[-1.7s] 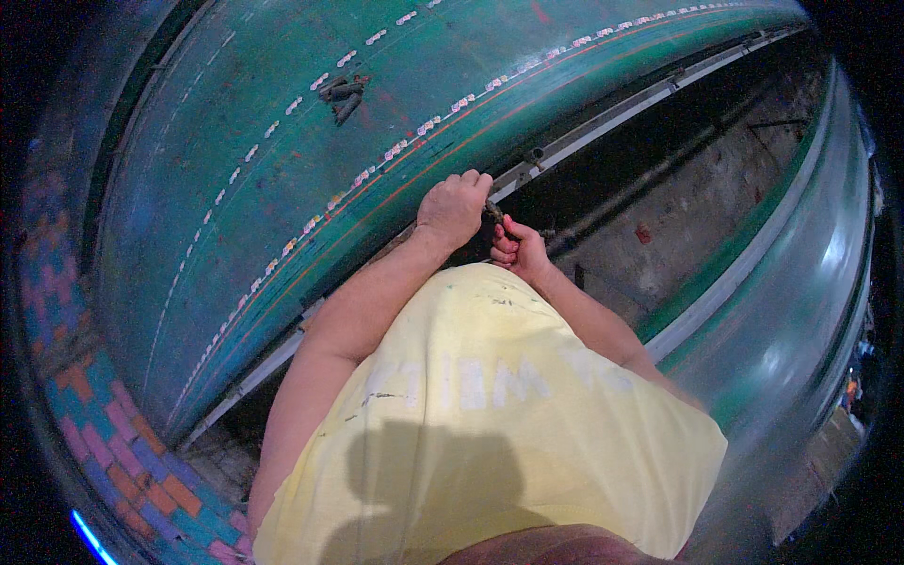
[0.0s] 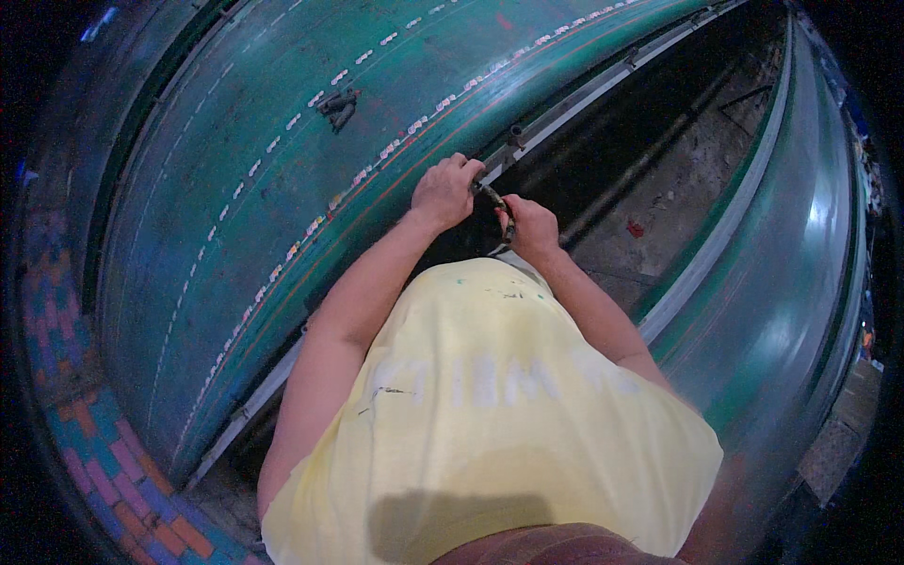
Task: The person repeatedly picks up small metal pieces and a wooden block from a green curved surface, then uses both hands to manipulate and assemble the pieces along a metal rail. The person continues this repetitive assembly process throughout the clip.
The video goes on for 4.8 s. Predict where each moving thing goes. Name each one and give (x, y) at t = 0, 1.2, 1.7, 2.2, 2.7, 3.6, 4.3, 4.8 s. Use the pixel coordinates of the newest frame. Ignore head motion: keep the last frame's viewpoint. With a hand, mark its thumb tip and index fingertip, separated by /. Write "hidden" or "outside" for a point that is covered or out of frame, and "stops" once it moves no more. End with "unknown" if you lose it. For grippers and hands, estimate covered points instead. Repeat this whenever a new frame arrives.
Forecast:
metal T-handle socket wrench: (503, 206) (504, 205) (528, 183) (496, 186) (560, 161) (527, 143) (487, 158) (573, 57)
long wooden block: hidden (373, 254) (384, 245) (380, 248) (382, 192) (357, 180) (419, 224) (415, 191)
small metal tube clamp: (516, 136) (516, 136) (516, 136) (516, 136) (516, 136) (514, 144) (499, 162) (555, 55)
left hand: (467, 190)/(478, 164) (466, 195)/(474, 169) (459, 200)/(445, 181) (464, 199)/(450, 182) (406, 189)/(382, 158) (378, 179)/(352, 164) (437, 213)/(392, 208) (434, 181)/(397, 167)
right hand: (499, 211)/(504, 207) (494, 196)/(491, 207) (515, 188)/(519, 189) (482, 194)/(482, 190) (544, 159)/(543, 132) (515, 161)/(511, 142) (504, 171)/(483, 161) (559, 64)/(549, 54)

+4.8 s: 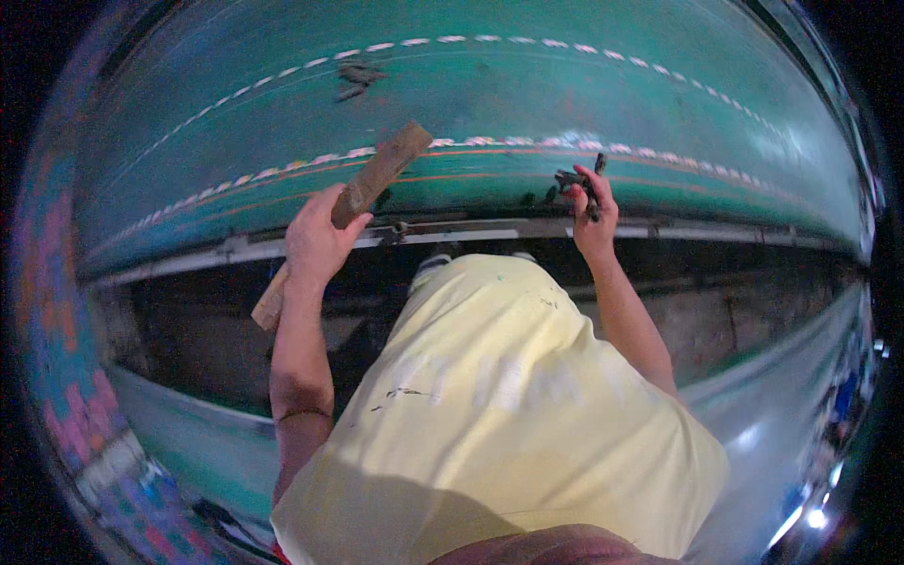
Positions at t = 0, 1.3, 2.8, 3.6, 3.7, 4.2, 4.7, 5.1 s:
metal T-handle socket wrench: (595, 189) (643, 228) (617, 247) (620, 249) (621, 249) (619, 254) stops
long wooden block: (343, 216) (524, 218) (507, 212) (516, 209) stops
small metal tube clamp: (569, 181) (644, 220) (629, 220) hidden hidden hidden hidden hidden
left hand: (366, 217)/(344, 185) (534, 234)/(540, 202) (602, 228)/(630, 185) (609, 225)/(625, 215) stops
right hand: (575, 186)/(576, 169) (627, 228)/(635, 209) (602, 253)/(607, 250) (619, 257)/(624, 244) (621, 257)/(626, 243) (614, 247)/(618, 243) (617, 252)/(602, 251) (612, 256)/(619, 245)

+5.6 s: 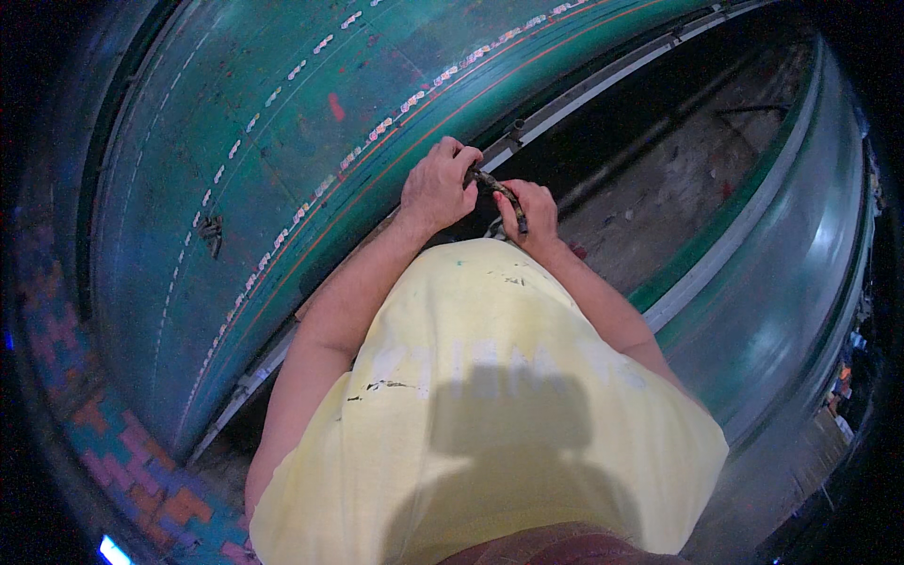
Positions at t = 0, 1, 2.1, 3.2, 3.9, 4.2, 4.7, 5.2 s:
metal T-handle socket wrench: (507, 195) (505, 193) (528, 160) (542, 171) (575, 162) (657, 135) (653, 108) (608, 104)
long wooden block: (370, 237) (381, 236) (371, 238) (223, 289) (359, 89) (481, 15) outside outside
pile of small metal tube pieces: (212, 233) (212, 233) (212, 233) (212, 233) (364, 51) outside outside outside
small metal tube clamp: (514, 130) (514, 130) (514, 130) (514, 130) (514, 130) (514, 130) (511, 132) (542, 90)
left hand: (471, 184)/(476, 159) (467, 191)/(464, 162) (466, 194)/(448, 172) (230, 277)/(226, 287) (370, 85)/(351, 86) (484, 13)/(460, 9) (505, 149)/(498, 137) (552, 116)/(536, 102)
right hand: (495, 197)/(501, 188) (499, 177)/(498, 200) (507, 167)/(511, 157) (525, 168)/(521, 157) (561, 165)/(555, 150) (642, 128)/(640, 119) (639, 105)/(631, 84) (583, 118)/(575, 89)

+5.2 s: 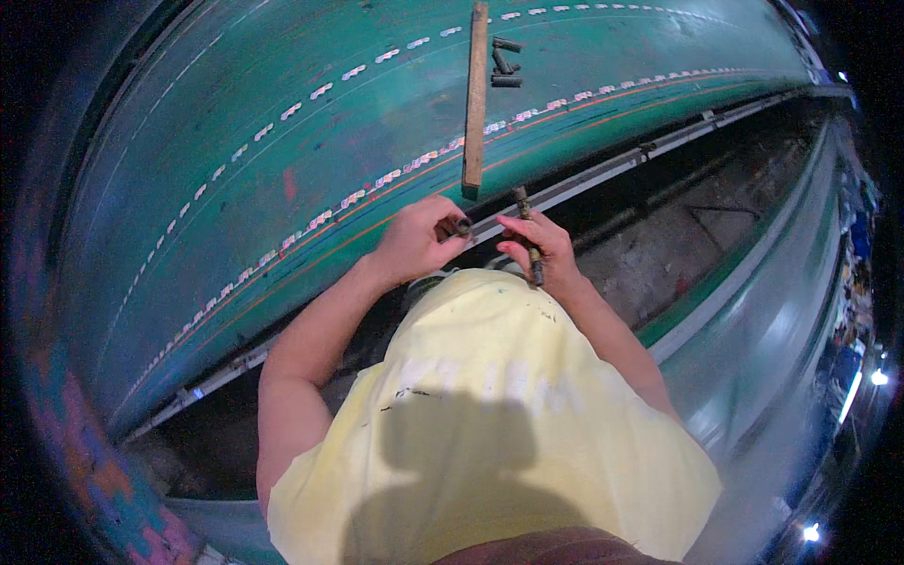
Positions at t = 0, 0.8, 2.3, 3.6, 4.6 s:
metal T-handle socket wrench: (530, 237) (620, 192) (608, 167) (596, 208) (603, 213)
long wooden block: (476, 99) (478, 90) (500, 211) (501, 199) (500, 202)
small metal tube clamp: (456, 227) (598, 185) (599, 171) hidden hidden
left hand: (470, 241)/(459, 224) (491, 82)/(472, 59) (505, 223)/(497, 192) (574, 175)/(581, 165) (571, 177)/(579, 168)
right hand: (502, 247)/(498, 219) (588, 191)/(595, 179) (590, 178)/(593, 162) (595, 211)/(596, 196) (597, 214)/(599, 204)

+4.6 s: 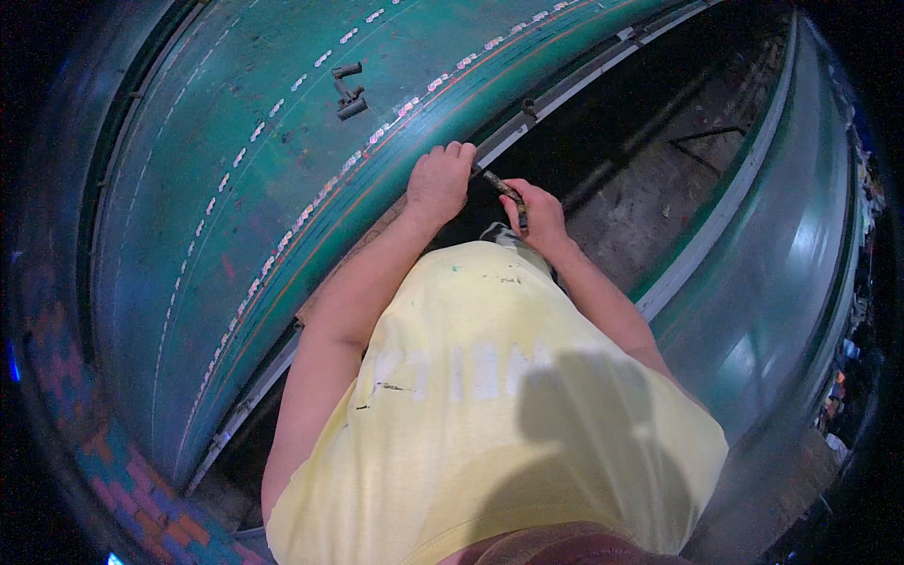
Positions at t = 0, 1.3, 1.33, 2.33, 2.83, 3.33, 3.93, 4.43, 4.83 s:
metal T-handle socket wrench: (511, 195) (508, 200) (507, 199) (499, 195) (503, 196) (515, 199) (527, 155) (524, 159) (571, 178)
long wooden block: (377, 229) (376, 237) (376, 236) (377, 237) (381, 241) (380, 236) (376, 240) (372, 240) (369, 171)
left hand: (460, 170)/(465, 158) (459, 175)/(465, 158) (459, 175)/(466, 157) (462, 175)/(468, 156) (463, 177)/(468, 163) (460, 180)/(462, 158) (462, 183)/(447, 159) (468, 183)/(452, 160) (398, 169)/(372, 144)
right hand: (504, 198)/(504, 186) (500, 202)/(501, 195) (500, 199)/(502, 192) (490, 187)/(491, 208) (496, 180)/(502, 207) (508, 193)/(510, 215) (504, 155)/(502, 156) (505, 161)/(506, 159) (555, 176)/(558, 151)

